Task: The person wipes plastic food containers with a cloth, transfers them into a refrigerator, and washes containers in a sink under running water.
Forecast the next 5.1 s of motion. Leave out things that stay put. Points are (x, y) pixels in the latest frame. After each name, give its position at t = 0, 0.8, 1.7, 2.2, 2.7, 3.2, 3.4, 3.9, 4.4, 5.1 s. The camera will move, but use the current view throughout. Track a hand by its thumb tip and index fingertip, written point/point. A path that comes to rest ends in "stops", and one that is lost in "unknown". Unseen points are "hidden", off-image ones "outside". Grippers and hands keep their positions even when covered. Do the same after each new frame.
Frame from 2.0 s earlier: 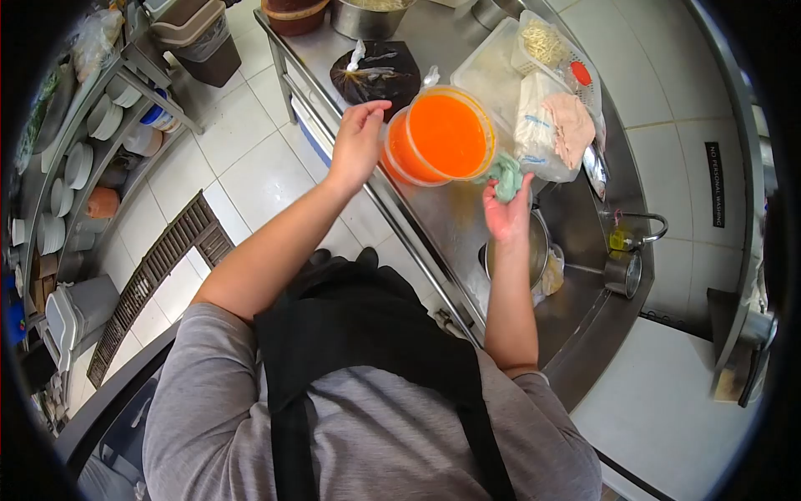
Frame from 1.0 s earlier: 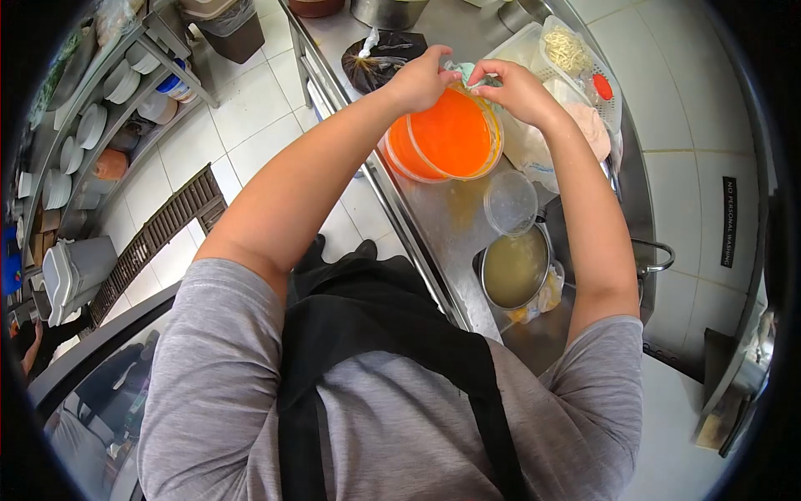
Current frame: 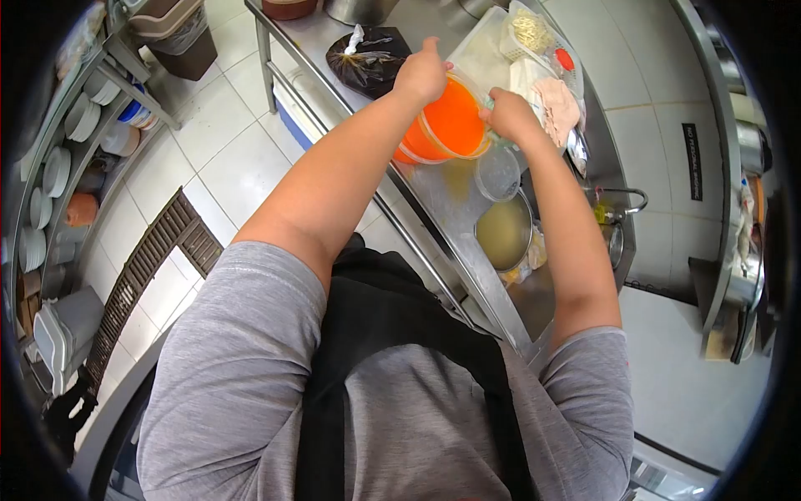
green cloth: (486, 135) (481, 92) (481, 107) (458, 177) (466, 172) (498, 126) (466, 75) (462, 80) (478, 173) (485, 158)
left hand: (446, 67)/(432, 43) (415, 98)/(417, 87) (448, 68)/(448, 71) (442, 66)/(439, 64) (419, 93)/(417, 81) (439, 70)/(442, 75) (444, 70)/(446, 77) (443, 70)/(432, 74) (435, 63)/(426, 69) (411, 96)/(408, 92)
right hand: (483, 113)/(493, 100) (476, 94)/(476, 79) (472, 97)/(474, 88) (481, 139)/(494, 141) (487, 133)/(496, 136) (485, 99)/(481, 93) (461, 77)/(459, 66) (466, 87)/(469, 75) (487, 130)/(496, 129) (483, 119)/(492, 110)

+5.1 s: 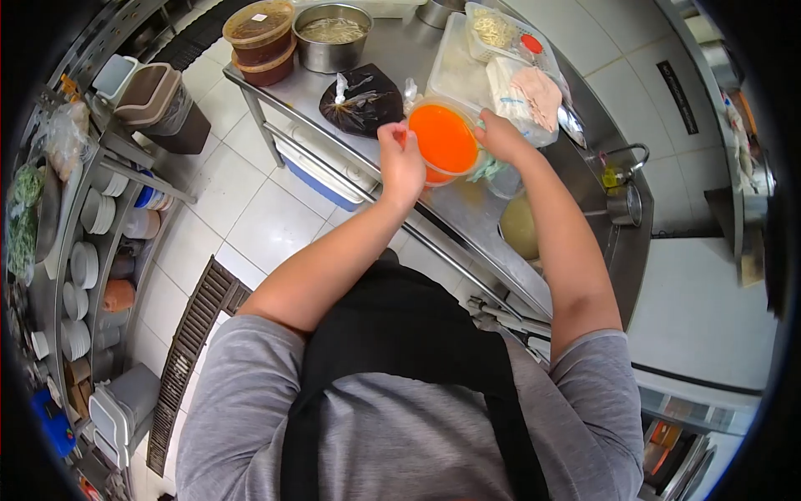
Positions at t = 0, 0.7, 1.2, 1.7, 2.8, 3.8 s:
green cloth: (488, 165) (441, 98) (487, 170) (447, 184) (401, 217) (440, 203)
small clear plastic lid: (506, 180) (506, 180) (506, 180) (506, 180) (506, 180) (563, 239)
left hand: (407, 132)/(404, 129) (437, 98)/(435, 95) (423, 97)/(420, 92) (415, 112)/(417, 105) (408, 233)/(402, 213) (436, 220)/(455, 195)
right hand: (475, 131)/(481, 119) (446, 104)/(438, 94) (480, 132)/(485, 123) (472, 161)/(473, 164) (501, 202)/(506, 193) (585, 232)/(583, 229)

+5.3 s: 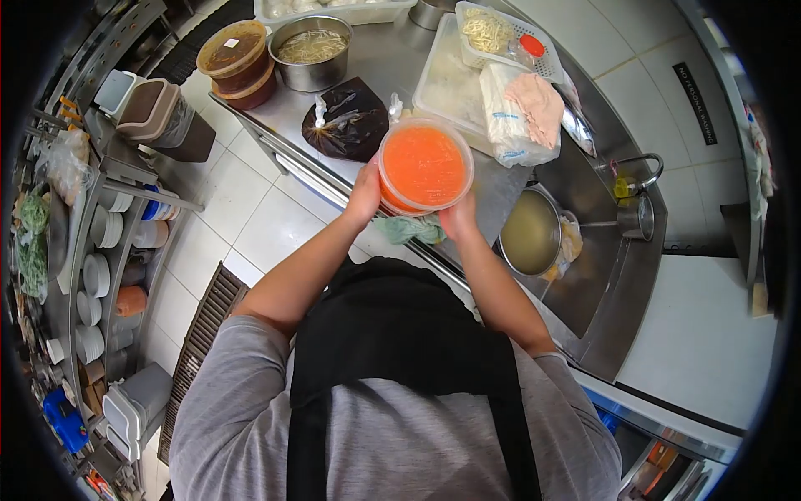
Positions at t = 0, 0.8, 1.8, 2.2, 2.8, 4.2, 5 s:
clear tub of bright orange sauce: (425, 165) (412, 118) outside outside hidden hidden hidden
clear tub of darker orange sauce: (403, 203) (407, 183) outside outside hidden hidden hidden
left hand: (375, 158)/(388, 157) (346, 133)/(366, 124) outside outside unknown
right hand: (454, 174)/(443, 165) (477, 120)/(450, 109) outside outside unknown

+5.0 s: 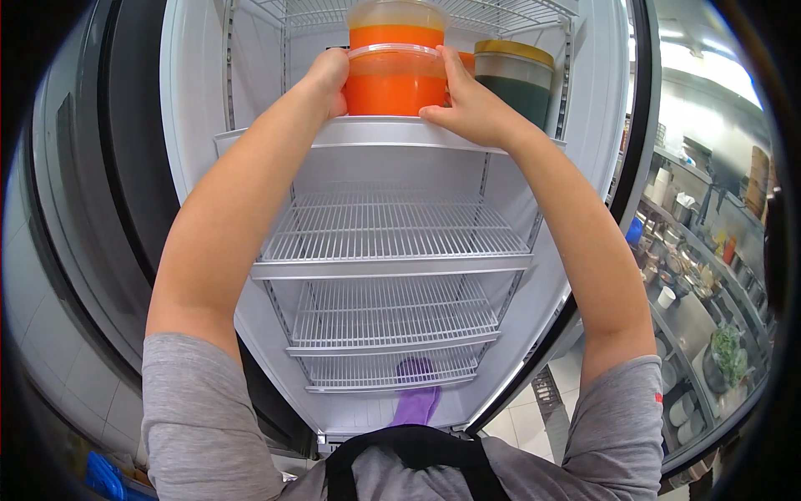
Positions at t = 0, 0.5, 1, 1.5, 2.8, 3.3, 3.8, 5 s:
clear tub of bright orange sauce: (397, 25) (400, 38) (393, 44) (357, 56) (317, 65) (327, 63) hidden hidden
clear tub of darker orange sauce: (396, 83) (396, 93) (415, 102) (363, 104) (314, 106) (319, 99) hidden hidden
left hand: (356, 56)/(380, 57) (382, 35)/(366, 12) (412, 107)/(440, 79) (365, 106)/(395, 80) (322, 93)/(347, 85) (416, 52)/(423, 50) unknown
right hand: (428, 108)/(444, 51) (454, 100)/(459, 64) (496, 150)/(503, 128) (497, 148)/(504, 129) (493, 147)/(501, 128) (481, 279)/(493, 228) unknown

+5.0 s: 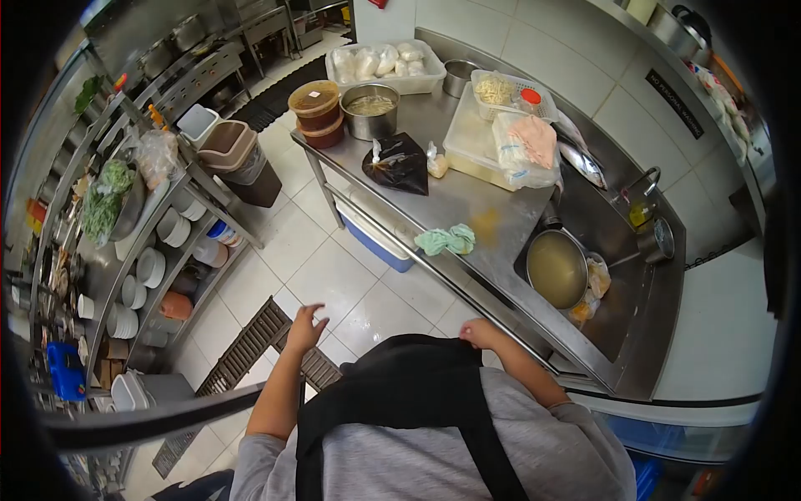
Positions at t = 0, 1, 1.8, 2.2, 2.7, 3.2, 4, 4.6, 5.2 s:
clear tub of brown sauce: (315, 105) (315, 105) (316, 103) (317, 94) (435, 186) (449, 196) stops
clear round lid with white label: (314, 96) (314, 96) (317, 108) (310, 100) (433, 191) (449, 200) (455, 176) (563, 236) (567, 249)
left hand: (325, 317)/(321, 307) (278, 36)/(318, 46) (296, 93)/(306, 95) (294, 83)/(305, 86) (413, 163)/(425, 163) (440, 166)/(450, 170) (443, 167)/(453, 169) (427, 204)/(433, 195) (557, 246)/(555, 246)
right hand: (464, 342)/(466, 341) (443, 198)/(445, 198) (415, 213)/(419, 205) (400, 198)/(401, 191) (461, 180)/(458, 178) (462, 171)/(464, 171) (473, 152)/(473, 148) (569, 255)/(572, 252) (565, 274)/(572, 257)

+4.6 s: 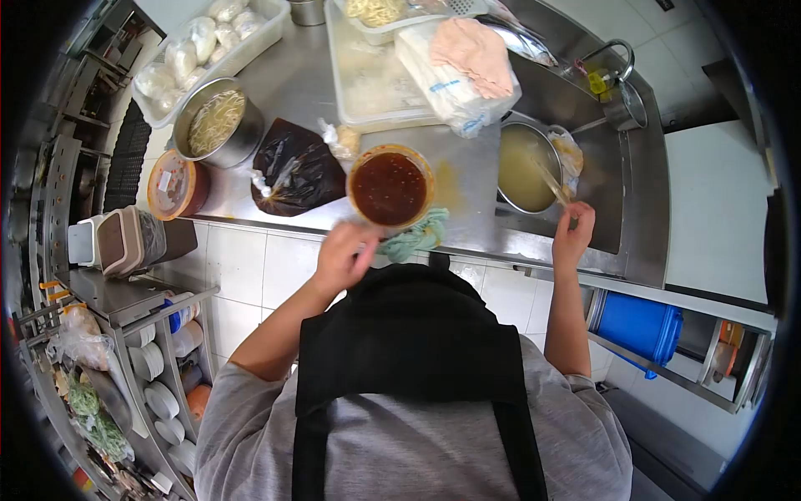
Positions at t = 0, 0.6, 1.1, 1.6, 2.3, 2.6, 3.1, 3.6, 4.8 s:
clear round lid with white label: (551, 179) (542, 161) (572, 122) (585, 109) (586, 164) (591, 158) (580, 154) (591, 162) (589, 115)
blue-green soapy sponge: hidden (631, 102) (631, 102) (615, 98) (580, 169) (581, 180) (605, 161) (590, 172) (647, 114)
left hand: (371, 238)/(373, 226) (530, 164)/(526, 161) (560, 116)/(560, 119) (587, 100)/(586, 94) (582, 145)/(575, 147) (586, 136)/(579, 141) (576, 145)/(568, 148) (590, 140)/(585, 142) (598, 94)/(585, 88)
right hand: (566, 208)/(570, 206) (549, 192)/(552, 171) (578, 101)/(584, 89) (611, 102)/(613, 98) (572, 169)/(575, 159) (576, 178)/(579, 167) (598, 163)/(598, 161) (586, 176)/(589, 164) (596, 123)/(588, 119)

